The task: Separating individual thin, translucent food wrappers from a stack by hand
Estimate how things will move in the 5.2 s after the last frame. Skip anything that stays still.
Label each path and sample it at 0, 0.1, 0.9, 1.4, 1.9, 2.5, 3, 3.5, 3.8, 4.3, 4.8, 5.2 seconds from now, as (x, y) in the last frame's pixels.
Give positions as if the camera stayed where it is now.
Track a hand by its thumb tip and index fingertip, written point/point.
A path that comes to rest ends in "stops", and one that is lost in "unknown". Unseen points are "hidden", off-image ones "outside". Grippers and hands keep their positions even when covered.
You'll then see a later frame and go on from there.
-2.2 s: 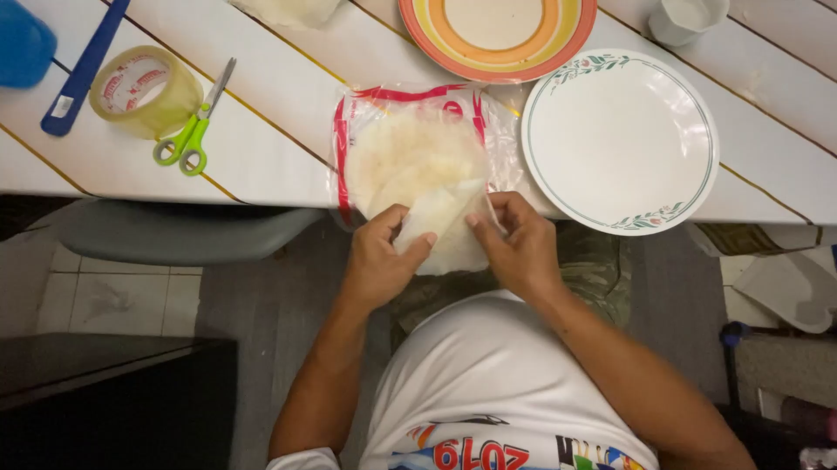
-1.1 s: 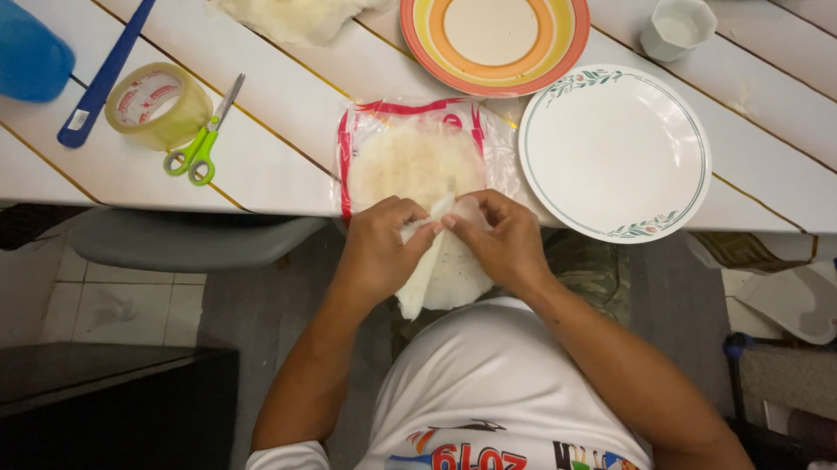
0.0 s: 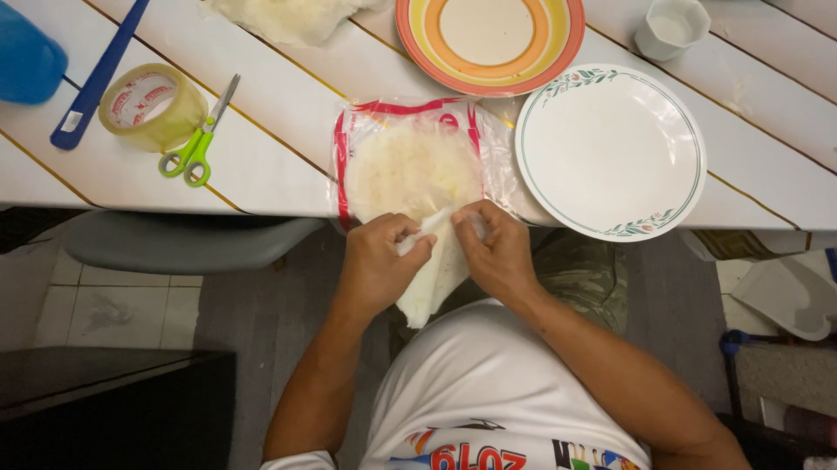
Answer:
small stack of pale wrappers: (422, 268) (422, 266) (419, 272) (411, 275) (410, 272) (408, 272) (405, 270) (404, 272) (403, 271) (403, 268) (405, 266) (404, 260)
left hand: (429, 241)/(418, 237) (429, 238)/(418, 234) (435, 228)/(432, 231) (418, 235)/(417, 238) (417, 233)/(416, 237) (411, 233)/(411, 237) (407, 237)/(404, 241) (408, 243)/(405, 249) (397, 237)/(395, 243) (392, 232)/(390, 237) (392, 227)/(390, 233) (389, 215)/(389, 221)
right hand: (461, 217)/(459, 222) (460, 219)/(458, 224) (441, 234)/(449, 221) (446, 232)/(448, 234) (436, 244)/(448, 222) (443, 241)/(452, 242) (439, 242)/(445, 241) (443, 241)/(447, 245) (445, 236)/(451, 242) (448, 229)/(451, 235) (456, 226)/(459, 234) (453, 240)/(456, 226)

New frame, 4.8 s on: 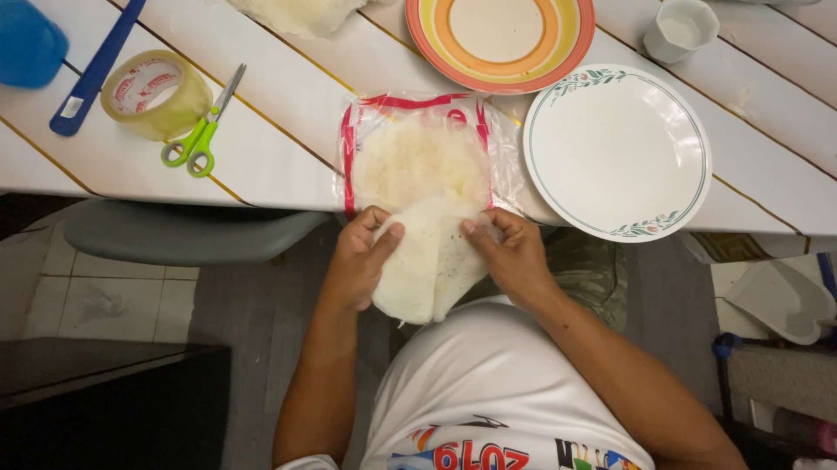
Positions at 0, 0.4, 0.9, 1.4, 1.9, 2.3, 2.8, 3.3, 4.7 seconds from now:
small stack of pale wrappers: (411, 262) (410, 256) (428, 251) (415, 249) (423, 222) (433, 206) (439, 208) (437, 203) (448, 199)
single thin translucent wrapper: (459, 258) (461, 253) (473, 240) (467, 246) (473, 221) (495, 215) (496, 218) (484, 211) hidden
left hand: (399, 223)/(396, 229) (396, 211)/(396, 217) (430, 255)/(411, 227) (414, 241)/(405, 226) (433, 197)/(420, 195) (441, 186)/(423, 165) (452, 234)/(431, 203) (422, 196)/(416, 190) (432, 207)/(424, 207)
right hand: (464, 223)/(466, 231) (461, 237)/(463, 223) (452, 236)/(464, 218) (470, 230)/(476, 206) (467, 248)/(476, 223) (481, 222)/(488, 207) (455, 242)/(467, 231) (467, 257)/(529, 196) (448, 263)/(446, 264)

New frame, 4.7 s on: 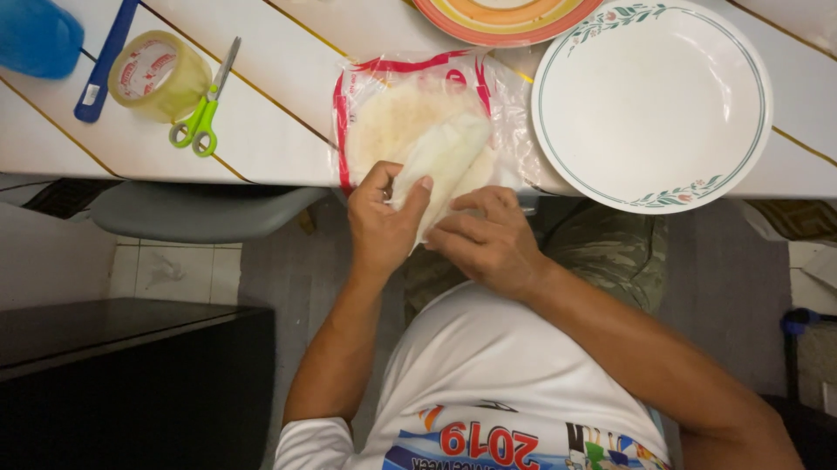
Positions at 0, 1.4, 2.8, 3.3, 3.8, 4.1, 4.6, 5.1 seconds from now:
small stack of pale wrappers: (438, 170) (441, 168) (434, 156) stops
left hand: (420, 179)/(413, 180) (427, 170)/(420, 172) (425, 158)/(414, 165) stops

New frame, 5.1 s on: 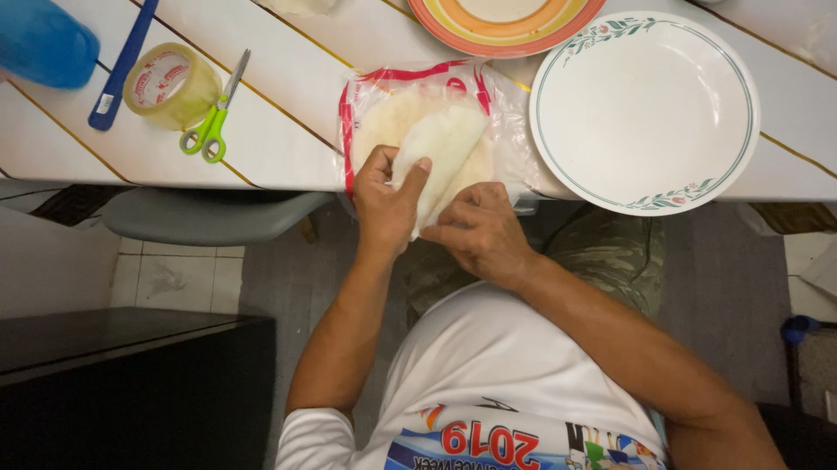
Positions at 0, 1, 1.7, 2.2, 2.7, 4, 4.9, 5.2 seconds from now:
small stack of pale wrappers: (434, 157) (433, 174) (404, 181) (398, 189) (388, 187) (385, 196) (405, 216) (408, 220)
single thin translucent wrapper: hidden (448, 217) (458, 184) (448, 197) (450, 195) (448, 205) (461, 222) (464, 223)
left hand: (425, 157)/(414, 164) (450, 148)/(434, 139) (413, 167)/(395, 163) (396, 174)/(375, 174) (378, 177)/(362, 176) (364, 180)/(355, 183) (410, 193)/(406, 191) (418, 199)/(417, 201)
right hand: (433, 230)/(425, 237) (433, 247)/(435, 220) (450, 189)/(479, 128) (446, 180)/(462, 137) (470, 176)/(474, 182) (457, 185)/(463, 192) (442, 204)/(446, 198) (446, 197)/(452, 195)

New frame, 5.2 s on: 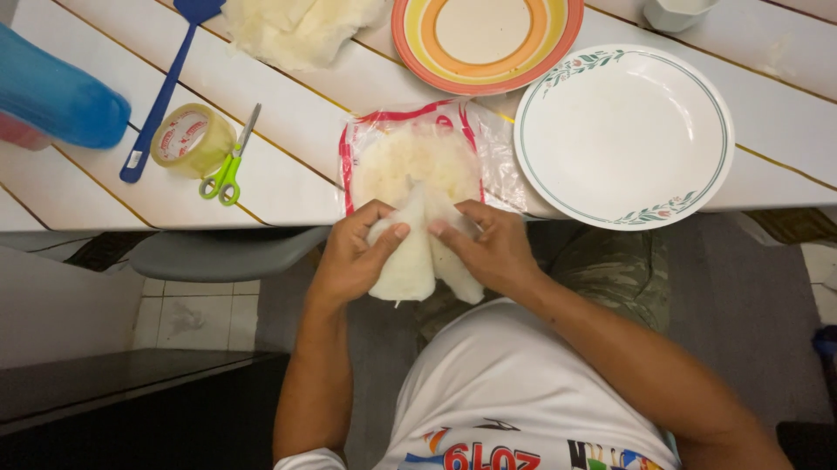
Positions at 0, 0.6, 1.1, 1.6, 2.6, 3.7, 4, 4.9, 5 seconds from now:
small stack of pale wrappers: (402, 248) (394, 253) (393, 255) (396, 260) (390, 251) (379, 242) (377, 241) (370, 239) (368, 239)
single thin translucent wrapper: (454, 248) (455, 246) (455, 247) (458, 249) (463, 243) (463, 232) (465, 229) (469, 224) (470, 224)
left hand: (410, 228)/(409, 230) (387, 223)/(383, 231) (386, 224)/(381, 229) (396, 231)/(391, 235) (368, 220)/(366, 223) (347, 217)/(345, 221) (343, 215)/(343, 220) (326, 216)/(325, 221) (324, 216)/(324, 219)
right hand: (435, 224)/(441, 223) (449, 219)/(450, 221) (451, 217)/(453, 222) (439, 224)/(442, 227) (471, 206)/(471, 213) (486, 198)/(485, 207) (495, 196)/(493, 206) (502, 190)/(503, 199) (501, 188)/(502, 200)

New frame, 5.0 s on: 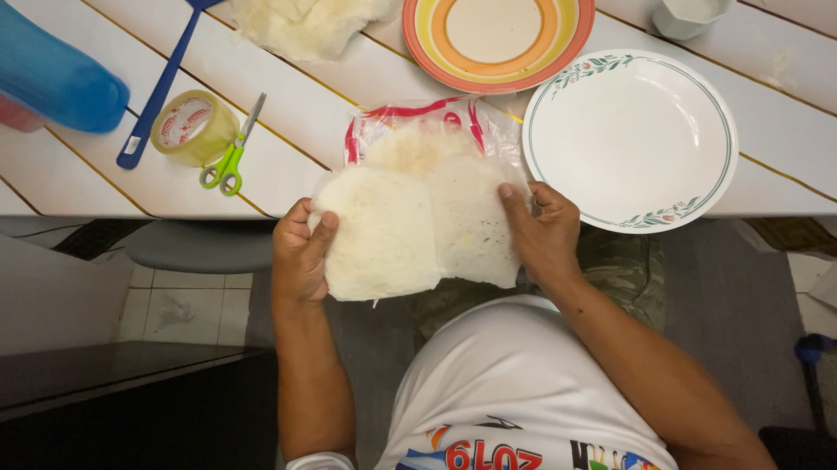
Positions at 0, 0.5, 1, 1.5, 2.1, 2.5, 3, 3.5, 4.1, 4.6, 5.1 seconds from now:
small stack of pale wrappers: (377, 234) (374, 233) (372, 232) (370, 232) (361, 232) (348, 234) (293, 223) (293, 204) (300, 218) (300, 210) (294, 185)
single thin translucent wrapper: (477, 222) (479, 220) (483, 217) (486, 216) (488, 213) (489, 213) (499, 253) (494, 131) outside outside outside
left hand: (333, 208)/(332, 212) (323, 208)/(322, 211) (317, 207)/(318, 211) (312, 209)/(312, 212) (302, 209)/(302, 210) (288, 211)/(287, 209) (250, 192)/(252, 188) (267, 182)/(261, 186) (283, 208)/(281, 223) (283, 207)/(282, 219) (261, 168)/(265, 170)
right hand: (511, 188)/(510, 199) (513, 182)/(510, 195) (520, 185)/(517, 194) (523, 180)/(519, 192) (526, 178)/(525, 193) (527, 180)/(524, 191) (494, 219)/(494, 216) (496, 70)/(493, 55) outside outside outside

